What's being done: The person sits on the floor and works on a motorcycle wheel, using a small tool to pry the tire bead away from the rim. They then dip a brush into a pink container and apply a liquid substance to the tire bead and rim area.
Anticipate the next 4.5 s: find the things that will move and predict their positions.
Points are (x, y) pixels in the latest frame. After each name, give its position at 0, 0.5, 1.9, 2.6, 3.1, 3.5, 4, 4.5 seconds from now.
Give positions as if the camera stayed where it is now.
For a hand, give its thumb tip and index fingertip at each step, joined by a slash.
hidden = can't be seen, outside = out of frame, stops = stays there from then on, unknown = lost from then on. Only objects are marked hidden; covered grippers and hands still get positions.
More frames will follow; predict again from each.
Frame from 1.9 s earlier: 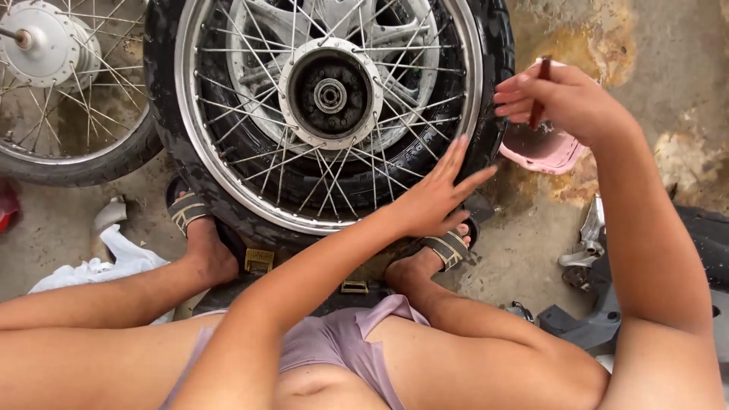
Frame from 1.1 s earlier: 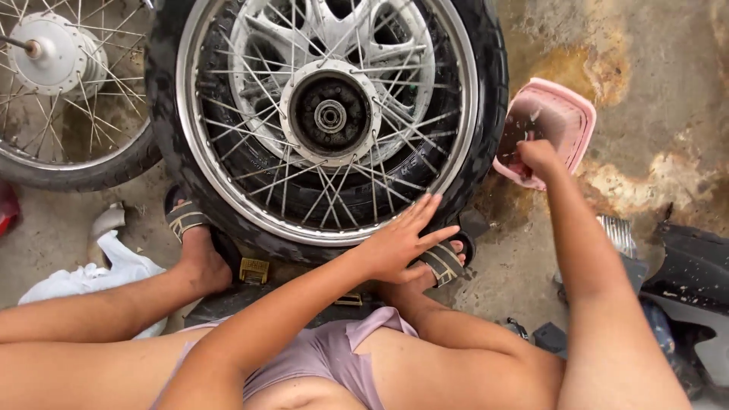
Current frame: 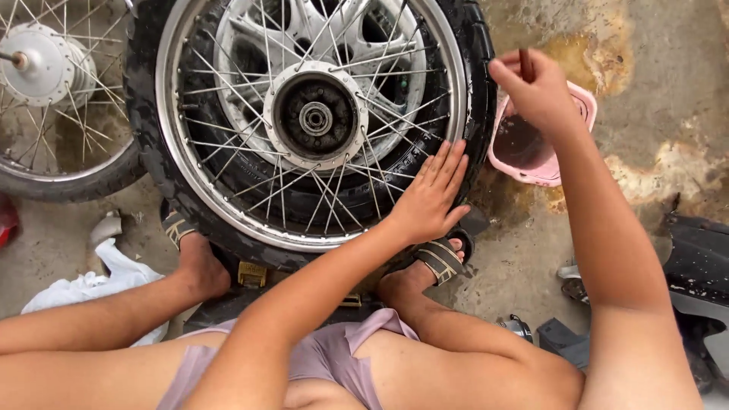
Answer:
wire-spoked motorcycle wheel with dark open hub: (316, 116) (325, 109) (332, 89) (315, 99) (330, 90) (331, 86) (320, 90) (342, 93)
small reddish-brown stick tool: (526, 68) (508, 115) (541, 107) (525, 143) (514, 143) (527, 101) (512, 194) (535, 140)
left hand: (466, 210)/(463, 159) (430, 283)/(444, 219) (484, 193)/(495, 146) (435, 247)/(454, 200) (425, 255)/(449, 209) (471, 217)/(486, 166) (467, 218)/(478, 160) (363, 297)/(400, 246)
right hand: (497, 68)/(501, 71) (493, 114)/(504, 133) (519, 87)/(504, 110) (518, 134)/(513, 140) (494, 134)/(483, 153) (504, 101)/(513, 128) (502, 183)/(493, 201) (524, 131)/(532, 144)

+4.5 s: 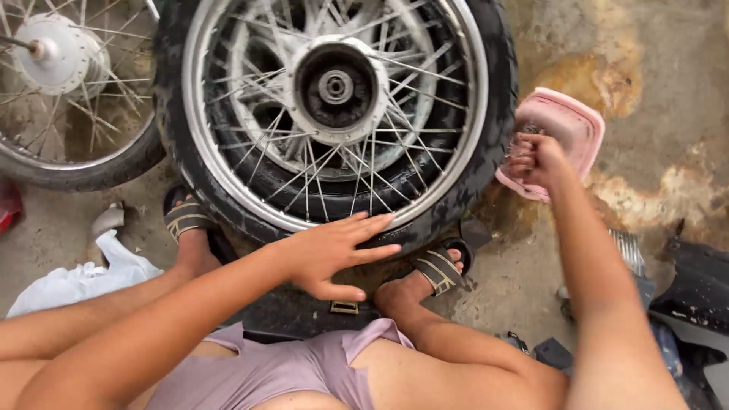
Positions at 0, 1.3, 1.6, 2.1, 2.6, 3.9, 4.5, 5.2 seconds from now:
wire-spoked motorcycle wheel with dark open hub: (335, 87) (338, 94) (351, 77) (340, 88) (347, 80) (357, 87) (342, 81) (341, 84)
small reddish-brown stick tool: (533, 137) (532, 154) (529, 140) (525, 135) (530, 94) (549, 102) (541, 150) (571, 151)
left hand: (361, 296)/(398, 243) (414, 235)/(440, 209) (405, 259)/(433, 223) (458, 218)/(481, 184) (486, 205)/(505, 156) (378, 272)/(408, 240) (487, 217)/(506, 164) (421, 282)/(454, 235)
right hand: (522, 128)/(531, 141) (502, 132)/(504, 159) (498, 138)/(486, 156) (510, 139)/(516, 147) (511, 92)/(497, 114) (544, 85)/(536, 102) (515, 156)/(513, 165) (548, 140)/(537, 161)

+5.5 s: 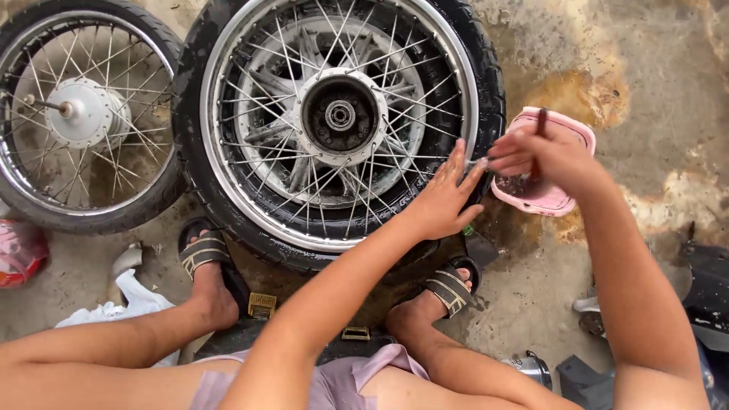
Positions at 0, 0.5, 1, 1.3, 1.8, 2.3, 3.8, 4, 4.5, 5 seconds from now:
wire-spoked motorcycle wheel with dark open hub: (339, 115) (338, 117) (335, 89) (347, 92) (359, 90) (361, 94) (361, 94) (351, 93) (342, 95) (340, 94)
small reddish-brown stick tool: (539, 139) (536, 143) (504, 125) (475, 148) (454, 145) (453, 151) (536, 105) (550, 148) (532, 149) (538, 128)
left hand: (478, 207)/(482, 158) (421, 249)/(453, 212) (370, 276)/(392, 230) (398, 243)/(423, 202) (402, 235)/(430, 201) (414, 230)/(429, 200) (424, 260)/(437, 205) (456, 240)/(459, 174) (479, 201)/(475, 140) (452, 226)/(456, 170)
right hand: (516, 139)/(503, 148) (538, 146)/(536, 147) (512, 133)/(502, 118) (478, 157)/(466, 148) (467, 157)/(459, 150) (470, 149)/(461, 153) (541, 113)/(528, 109) (555, 147)/(545, 150) (522, 150)/(524, 157) (526, 119)/(514, 134)

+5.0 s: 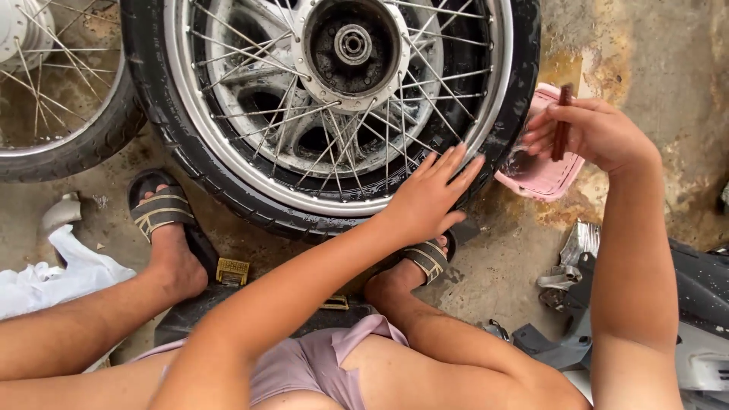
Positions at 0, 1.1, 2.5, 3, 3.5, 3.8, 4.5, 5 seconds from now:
wire-spoked motorcycle wheel with dark open hub: (351, 46) (366, 55) (377, 63) (387, 69) (385, 67) (388, 70) stops
small reddish-brown stick tool: (562, 122) (520, 147) (452, 157) (447, 162) (440, 162) (454, 175) (447, 169) (456, 174)
left hand: (459, 215)/(478, 158) (400, 249)/(442, 216) (446, 221)/(453, 205) (443, 225)/(453, 211) (437, 229)/(448, 215) (433, 232)/(437, 223) (437, 222)/(442, 223) (438, 232)/(446, 219)
right hand: (552, 109)/(535, 123) (513, 141)/(510, 146) (459, 161)/(453, 153) (467, 173)/(459, 163) (463, 177)/(456, 162) (466, 193)/(461, 166) (456, 189)/(452, 178) (476, 189)/(462, 178)

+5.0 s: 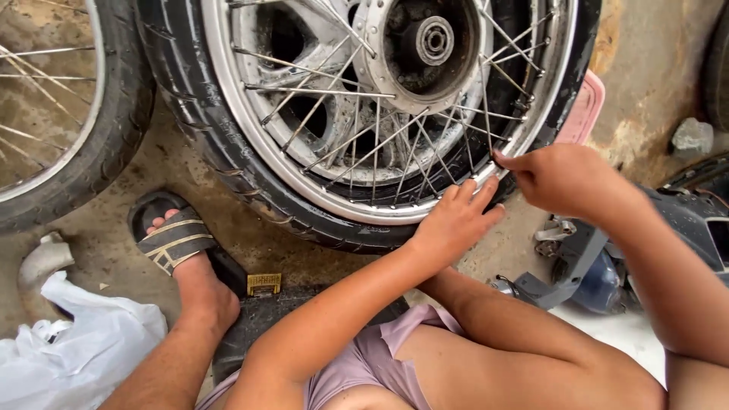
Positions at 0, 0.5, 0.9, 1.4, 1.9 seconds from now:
small reddish-brown stick tool: (500, 156) (522, 149) (503, 154) (493, 154) (492, 160)
left hand: (483, 216)/(493, 203) (485, 214)/(492, 205) (487, 216)/(495, 207) (495, 208)/(496, 208) (490, 207)/(494, 208)
right hand: (526, 172)/(503, 159) (538, 156)/(524, 147) (512, 164)/(503, 157) (501, 166)/(495, 159) (503, 161)/(494, 162)

